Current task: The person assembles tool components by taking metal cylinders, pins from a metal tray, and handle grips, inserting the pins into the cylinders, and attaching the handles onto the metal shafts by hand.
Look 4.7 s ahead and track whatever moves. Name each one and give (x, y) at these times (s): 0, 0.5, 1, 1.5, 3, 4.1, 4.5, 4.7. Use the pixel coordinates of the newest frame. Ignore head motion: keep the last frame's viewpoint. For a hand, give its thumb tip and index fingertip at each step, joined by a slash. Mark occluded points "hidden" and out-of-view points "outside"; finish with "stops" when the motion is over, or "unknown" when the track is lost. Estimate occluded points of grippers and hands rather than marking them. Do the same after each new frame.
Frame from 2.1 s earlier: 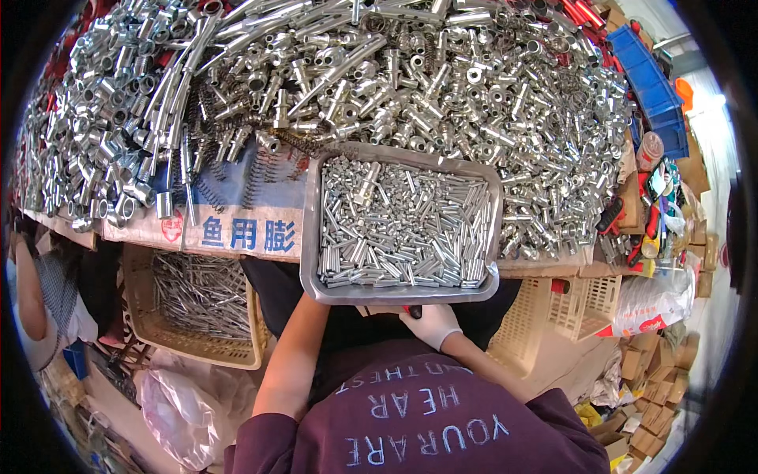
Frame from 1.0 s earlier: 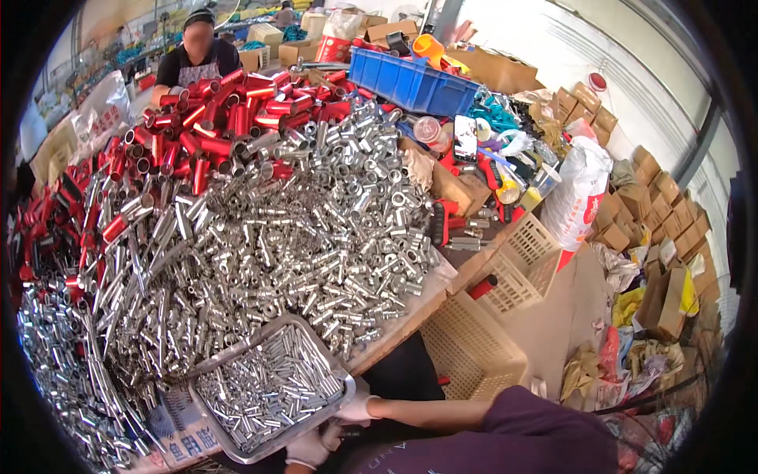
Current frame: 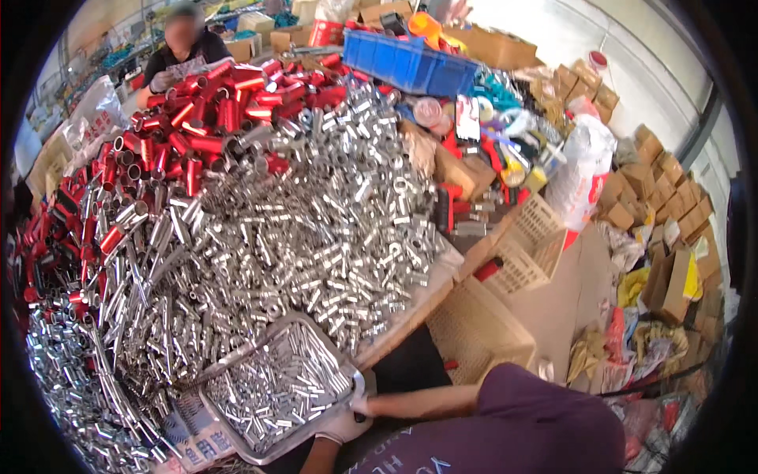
assembled metal tool with red handle: hidden (397, 397) (489, 355) hidden hidden hidden hidden hidden
long silver metal cylinder: hidden hidden hidden (152, 234) (298, 385) (244, 424) (228, 440) (225, 431)
left hand: (371, 424)/(356, 410) (418, 456)/(408, 438) (301, 378)/(285, 351) (166, 262)/(162, 257) (293, 409)/(277, 385) (231, 412)/(254, 403) (188, 422)/(212, 428) (169, 411)/(194, 416)
right hand: (323, 398)/(322, 400) (409, 333)/(401, 347) (468, 335)/(473, 322) (404, 374)/(402, 380) (330, 337)/(320, 343) (270, 429)/(274, 442) (275, 444)/(287, 440) (267, 437)/(262, 421)

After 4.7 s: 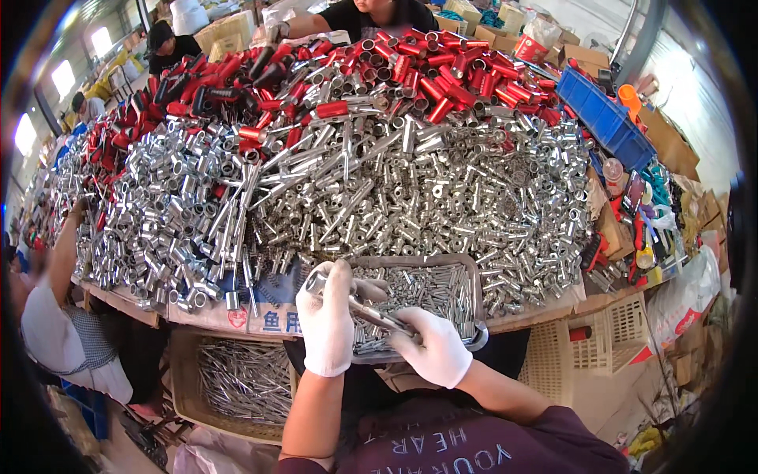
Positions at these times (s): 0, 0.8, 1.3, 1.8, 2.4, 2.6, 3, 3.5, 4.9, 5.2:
long silver metal cylinder: (365, 310) (371, 293) (347, 298) (385, 337) (244, 98) (244, 100) (244, 103) (351, 220) (428, 351) (400, 334)
left hand: (337, 262)/(355, 280) (364, 319)/(365, 297) (341, 312)/(341, 304) (385, 352)/(379, 325) (254, 113)/(243, 117) (251, 117)/(243, 118) (248, 120)/(239, 120) (350, 256)/(342, 246) (422, 348)/(426, 346) (400, 351)/(402, 341)
right hand: (390, 338)/(393, 324) (403, 266)/(406, 249) (431, 281)/(413, 260) (404, 341)/(387, 323) (411, 313)/(413, 298) (411, 319)/(411, 309) (408, 322)/(409, 312) (407, 309)/(414, 263) (450, 334)/(439, 335) (438, 314)/(433, 311)

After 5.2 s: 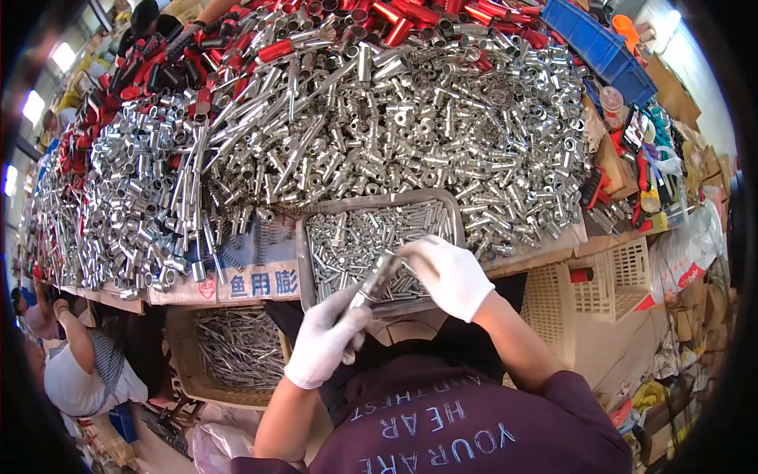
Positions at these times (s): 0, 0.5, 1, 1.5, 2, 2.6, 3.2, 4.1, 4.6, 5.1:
long silver metal cylinder: (370, 287) (359, 282) (367, 271) (399, 267) (416, 238) (401, 238) (409, 251) (406, 280) (420, 286) (350, 244)
small metal pin: (397, 254) (378, 275) (377, 277) hidden hidden hidden hidden hidden hidden hidden
left hand: (369, 309)/(374, 294) (363, 302)/(353, 277) (373, 290)/(357, 262) (400, 299)/(386, 254) (414, 273)/(403, 250) (406, 258)/(397, 251) (406, 280)/(396, 257) (396, 297)/(392, 276) (409, 306)/(406, 278) (341, 252)/(351, 240)
right hand: (413, 261)/(407, 257) (393, 274)/(392, 267) (386, 276)/(386, 273) (404, 265)/(401, 231) (430, 233)/(398, 230) (412, 231)/(416, 196) (413, 258)/(419, 238) (427, 295)/(417, 269) (438, 297)/(417, 259) (430, 175)/(435, 163)

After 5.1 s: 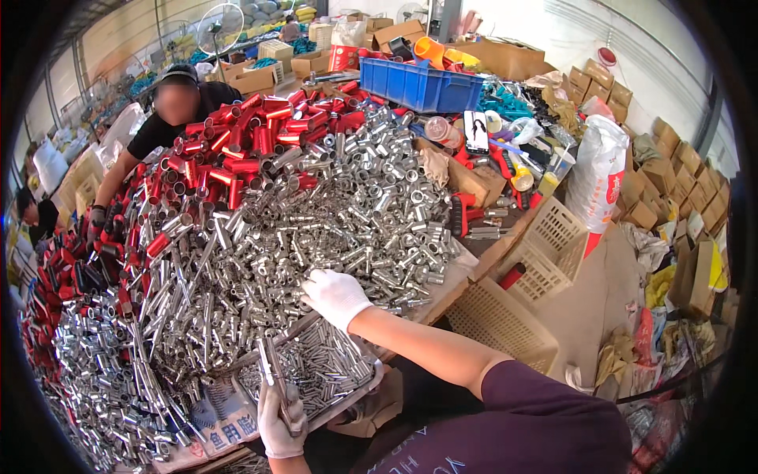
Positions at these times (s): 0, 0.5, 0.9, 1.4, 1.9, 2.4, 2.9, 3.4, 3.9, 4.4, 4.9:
long silver metal cylinder: (275, 379) (284, 376) (295, 380) (299, 379) (286, 378) (341, 402) (309, 403) (305, 409) (309, 365) (324, 344) (323, 339)
short silver metal fitting: hidden (314, 354) (345, 363) (298, 345) (315, 338) (287, 340) (312, 350) hidden hidden hidden hidden
left hand: (270, 388)/(275, 376) (279, 385)/(282, 366) (292, 393)/(287, 373) (291, 389)/(286, 370) (292, 399)/(277, 378) (337, 421)/(336, 397) (308, 413)/(306, 390) (306, 406)/(301, 391) (305, 394)/(290, 364) (315, 388)/(325, 380) (322, 366)/(330, 369)
right hand: (307, 299)/(307, 287) (316, 339)/(290, 325) (312, 363)/(295, 337) (304, 350)/(286, 327) (321, 352)/(305, 329) (300, 342)/(283, 343) (325, 354)/(300, 341) (315, 384)/(293, 370) (326, 334)/(315, 313) (335, 312)/(316, 317) (330, 307)/(317, 305)

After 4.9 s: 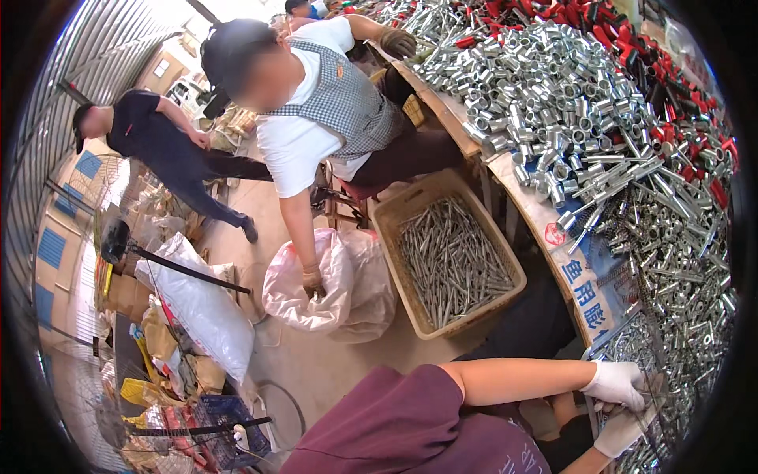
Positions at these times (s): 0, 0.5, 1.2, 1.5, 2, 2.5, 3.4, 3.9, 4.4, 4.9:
long silver metal cylinder: (640, 395) (641, 398) (642, 399) (643, 400) (643, 397) (642, 395) (639, 396) (625, 348) (634, 369) (641, 389)
left hand: (630, 407)/(621, 409) (635, 403)/(620, 410) (636, 404)/(622, 409) (636, 403)/(623, 409) (635, 404)/(622, 410) (634, 402)/(619, 407) (632, 403)/(617, 409) (618, 364)/(628, 356) (629, 353)/(634, 354) (642, 393)/(628, 399)

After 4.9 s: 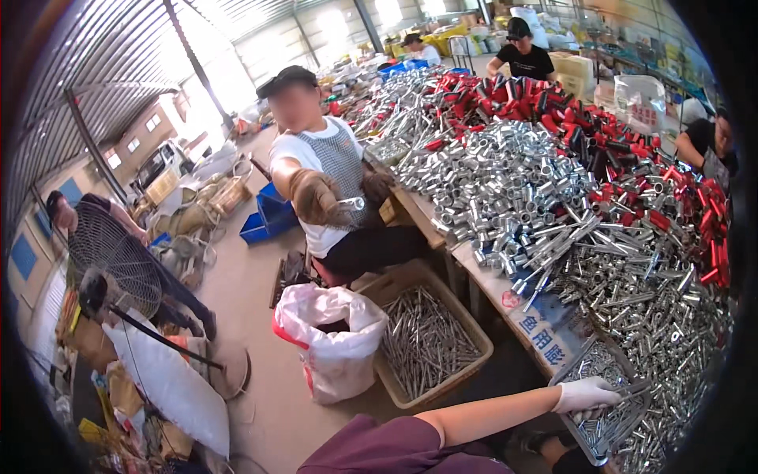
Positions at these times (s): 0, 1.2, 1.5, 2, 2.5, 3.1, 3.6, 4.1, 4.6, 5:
long silver metal cylinder: (616, 395) (615, 392) (624, 396) (606, 416) (611, 423) (608, 423) (606, 424) (604, 424) (581, 443) (582, 445)
red tubular handle grip: (659, 219) (659, 219) (659, 219) (659, 219) (659, 219) (659, 219) (665, 229) (645, 360) (614, 412) (618, 408)
left hand: (618, 396)/(607, 408) (620, 392)/(611, 404) (617, 398)/(602, 414) (613, 409)/(596, 424) (615, 403)/(610, 402) (651, 264)/(652, 251) (665, 240)/(666, 219) (640, 376)/(646, 357) (633, 396)/(625, 387) (638, 390)/(632, 391)

